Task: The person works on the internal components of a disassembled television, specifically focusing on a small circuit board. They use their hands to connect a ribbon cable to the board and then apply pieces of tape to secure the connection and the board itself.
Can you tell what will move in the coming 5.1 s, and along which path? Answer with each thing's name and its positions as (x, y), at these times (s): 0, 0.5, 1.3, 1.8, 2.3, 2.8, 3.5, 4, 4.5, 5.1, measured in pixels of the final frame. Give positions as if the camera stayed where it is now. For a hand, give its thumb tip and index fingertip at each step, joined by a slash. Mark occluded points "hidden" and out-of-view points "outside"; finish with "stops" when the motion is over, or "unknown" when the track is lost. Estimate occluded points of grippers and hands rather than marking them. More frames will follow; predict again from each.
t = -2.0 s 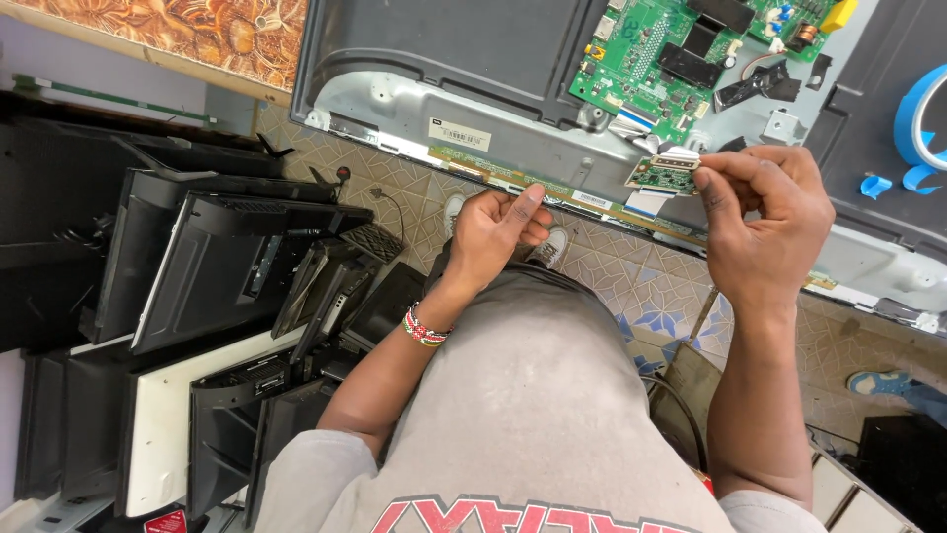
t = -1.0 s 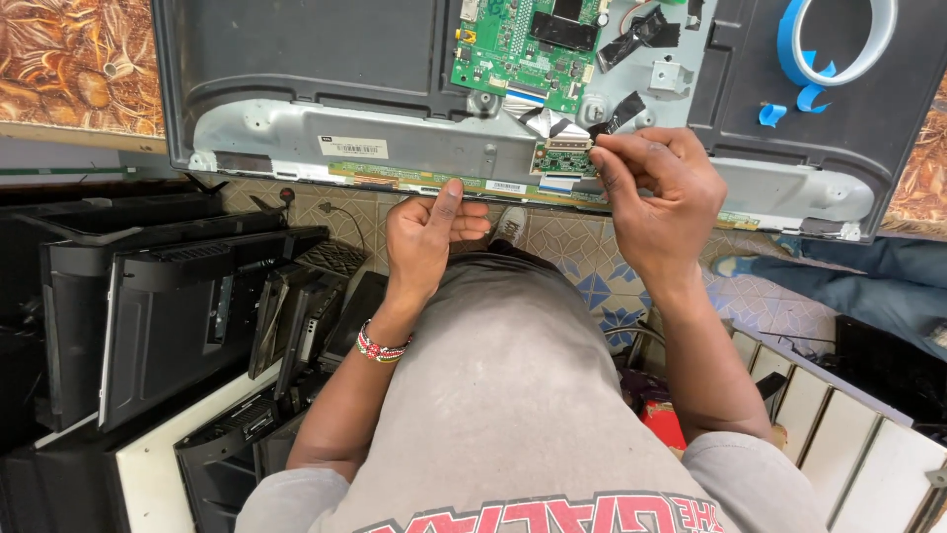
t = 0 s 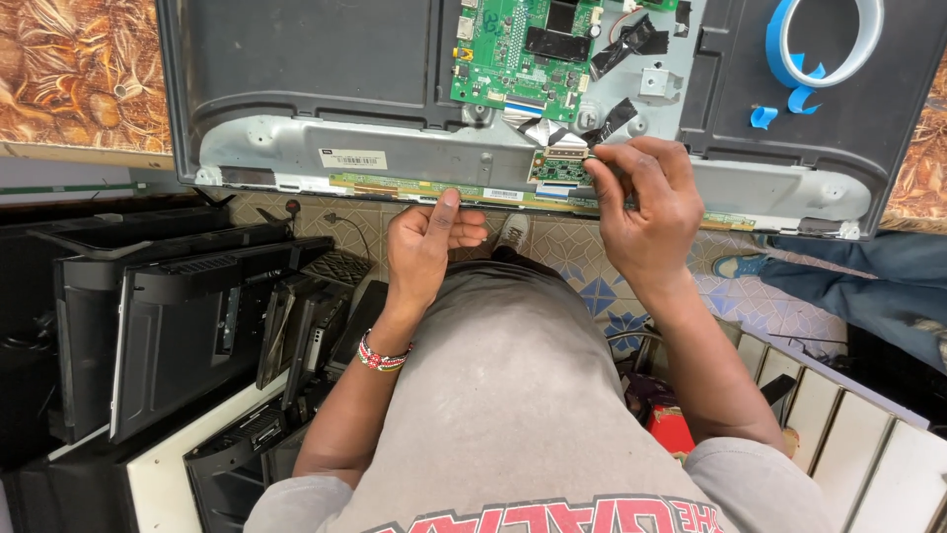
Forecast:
left hand: (453, 194)/(476, 216) (517, 225)/(523, 204) (549, 213)/(550, 205) (545, 214)/(547, 200) (552, 214)/(553, 196) (553, 210)/(553, 198) (553, 213)/(549, 201) (550, 213)/(545, 201) (549, 209)/(543, 197) (547, 206)/(525, 159)
right hand: (597, 155)/(602, 147) (599, 154)/(605, 149) (601, 168)/(609, 140) (600, 165)/(606, 142) (598, 163)/(608, 139) (600, 167)/(613, 142) (592, 176)/(596, 158) stops

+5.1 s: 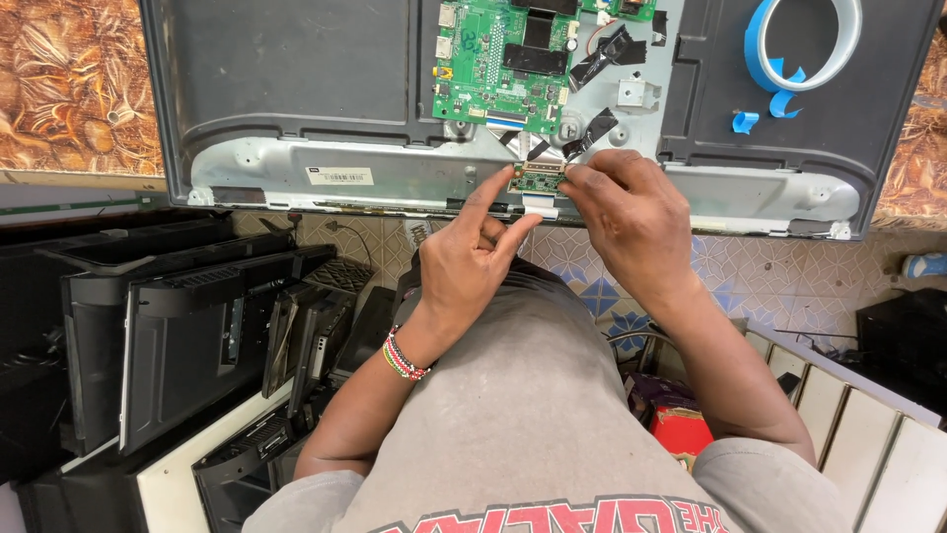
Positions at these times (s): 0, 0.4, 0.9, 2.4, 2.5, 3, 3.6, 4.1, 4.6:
left hand: (529, 218)/(505, 173) (532, 222)/(521, 175) (533, 222)/(522, 174) (504, 250)/(512, 248) (506, 241)/(512, 241) (502, 222)/(515, 238) (504, 216)/(513, 243) (494, 218)/(508, 251) (437, 215)/(456, 254)
right hand: (571, 182)/(570, 173) (565, 177)/(576, 168) (570, 175)/(594, 152) (535, 228)/(541, 205) (534, 227)/(540, 206) (540, 215)/(539, 199) (539, 204)/(543, 200) stops

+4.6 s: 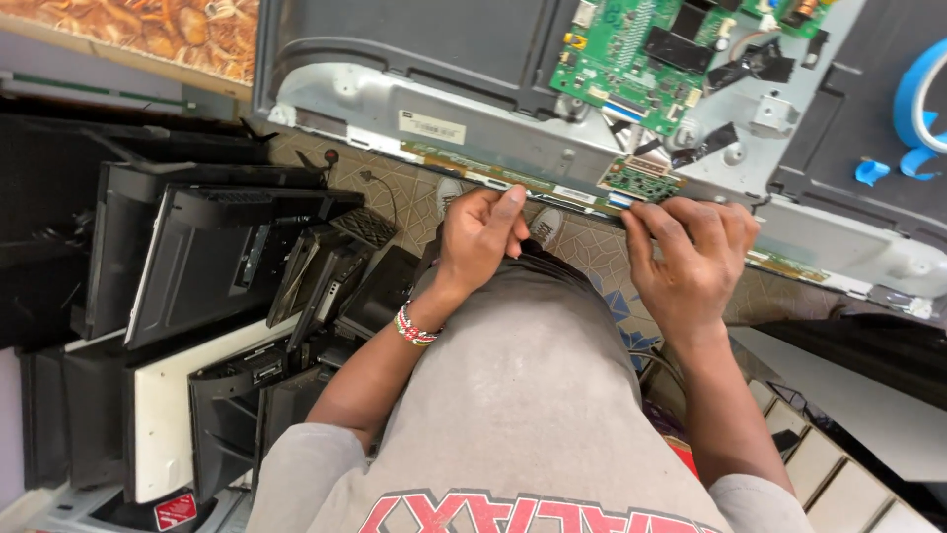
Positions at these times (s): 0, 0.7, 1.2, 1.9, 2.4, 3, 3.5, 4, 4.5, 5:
long narrow green circuit strip: (607, 206) (608, 208) (613, 211) (620, 211) (621, 210) (610, 213) (616, 219) (624, 221) stops
left hand: (519, 190)/(525, 235) (522, 187)/(524, 234) (513, 184)/(519, 229) (523, 191)/(531, 234) (611, 209)/(596, 257) (607, 210)/(582, 262) (602, 225)/(583, 262) (573, 251)/(583, 232) (553, 304)/(560, 293) (720, 366)/(742, 333)
right hand: (628, 206)/(634, 204) (637, 224)/(655, 218) (680, 226)/(700, 214) (651, 204)/(660, 202) (654, 206)/(666, 207) (932, 206)/(935, 195) outside outside outside (945, 306)/(919, 265)

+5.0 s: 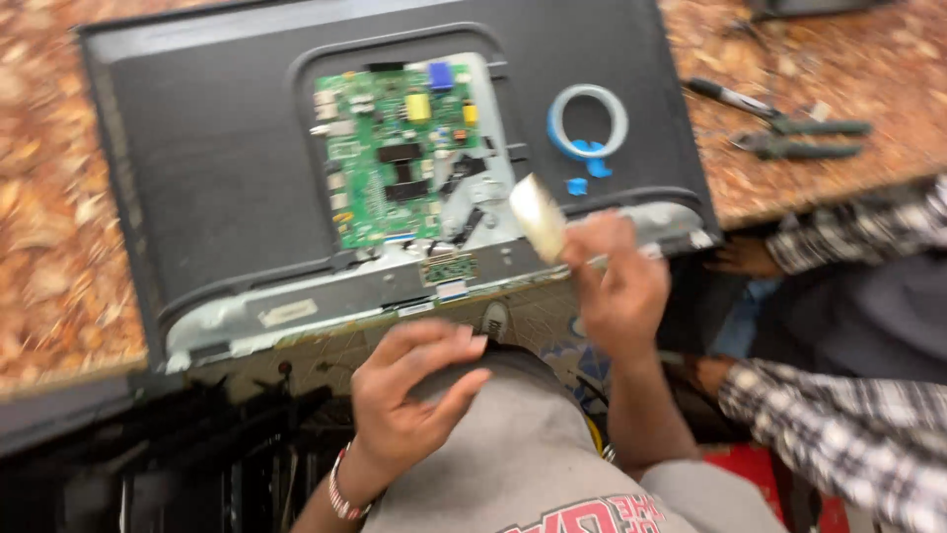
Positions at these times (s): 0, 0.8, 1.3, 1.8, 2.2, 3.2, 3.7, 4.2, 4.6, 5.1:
roll of beige masking tape: (539, 218) (411, 319) (403, 329) (342, 350) (209, 399) (185, 416) (163, 428) (248, 201) (249, 193) (249, 193)
short strip of masking tape: hidden hidden (385, 343) (329, 383) (197, 454) (173, 482) (165, 445) (215, 431) (237, 395) (460, 202)
left hand: (483, 371)/(476, 343) (389, 355)/(389, 348) (409, 370)/(369, 318) (346, 393)/(284, 344) (211, 436)/(218, 434) (189, 459)/(180, 467) (208, 428)/(210, 419) (235, 438)/(228, 422) (254, 436)/(233, 386) (236, 363)/(243, 338)
right hand: (573, 261)/(565, 243) (425, 361)/(426, 333) (423, 371)/(408, 331) (373, 387)/(348, 357) (236, 437)/(200, 428) (184, 462)/(190, 442) (175, 458)/(173, 459) (245, 246)/(229, 220) (258, 393)/(260, 364) (463, 215)/(484, 213)

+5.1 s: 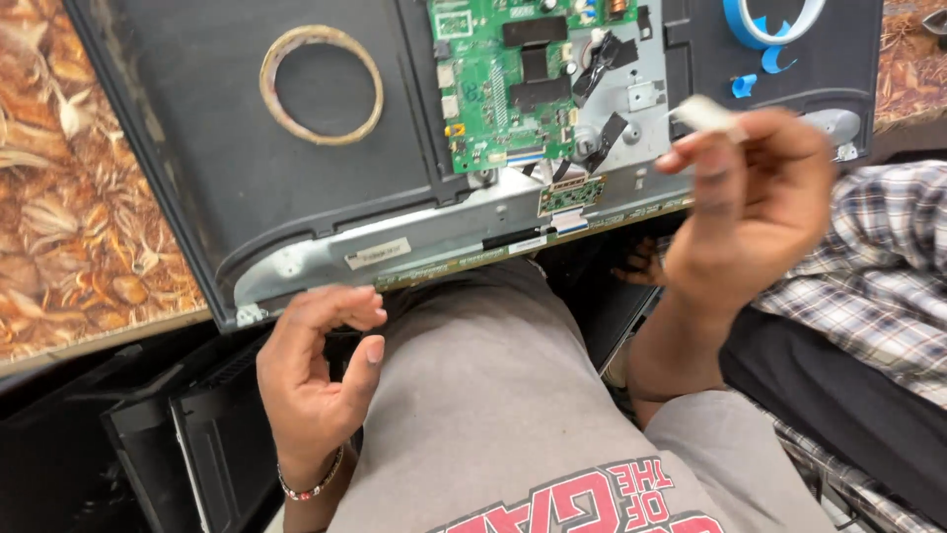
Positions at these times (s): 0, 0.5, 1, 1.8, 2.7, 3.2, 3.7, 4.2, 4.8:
short strip of masking tape: (704, 116) outside outside outside (855, 47) (668, 155) (597, 175) (572, 187) (572, 177)
left hand: (375, 331)/(369, 297) (390, 239)/(398, 237) (370, 243)/(381, 243) (410, 215)/(419, 220) (658, 98)/(635, 105) (689, 255)/(683, 252) (569, 250)/(561, 245) (545, 247)/(529, 235) (541, 236)/(532, 234)
right hand: (717, 138)/(737, 133) outside outside (922, 33)/outside (826, 118)/(873, 55) (679, 218)/(706, 150) (613, 241)/(621, 170) (598, 241)/(597, 185) (598, 228)/(600, 176)

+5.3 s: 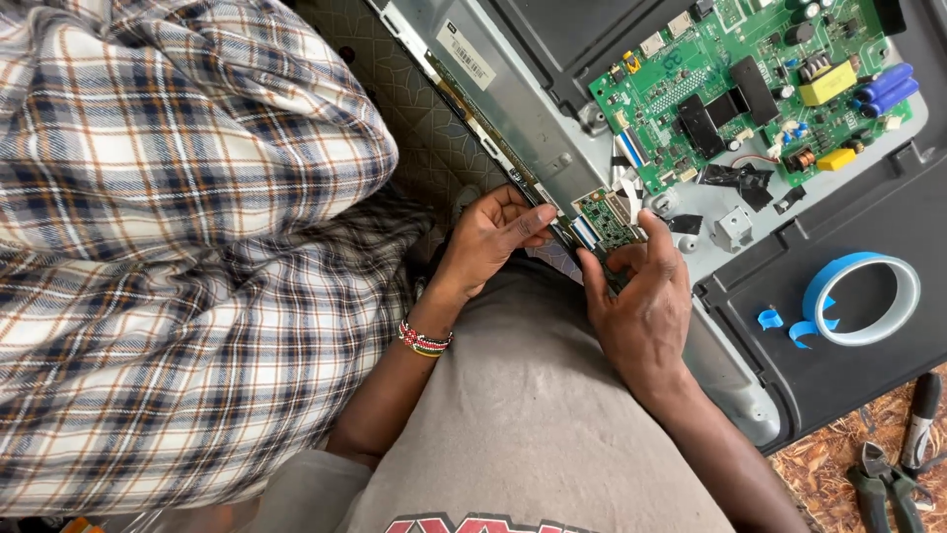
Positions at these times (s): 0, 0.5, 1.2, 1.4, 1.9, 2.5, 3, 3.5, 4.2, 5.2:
short strip of masking tape: (632, 198) (634, 199) (632, 200) (630, 201) (628, 205) (547, 160) (535, 119) (500, 130) (497, 137) (492, 137)
left hand: (551, 214)/(543, 212) (556, 214)/(486, 133) (565, 216)/(499, 127) (567, 213)/(501, 125) (565, 213)/(500, 124) (559, 211)/(492, 128) (563, 214)/(488, 135) (564, 214)/(474, 132) (565, 219)/(461, 123) (567, 219)/(459, 121)
right hand: (584, 253)/(649, 214) (584, 256)/(651, 213) (583, 253)/(646, 213) (584, 251)/(647, 213) (585, 262)/(646, 219) (569, 159)/(583, 172) (558, 112)/(570, 131) (509, 129)/(537, 132) (508, 128)/(536, 135) (500, 126)/(527, 135)

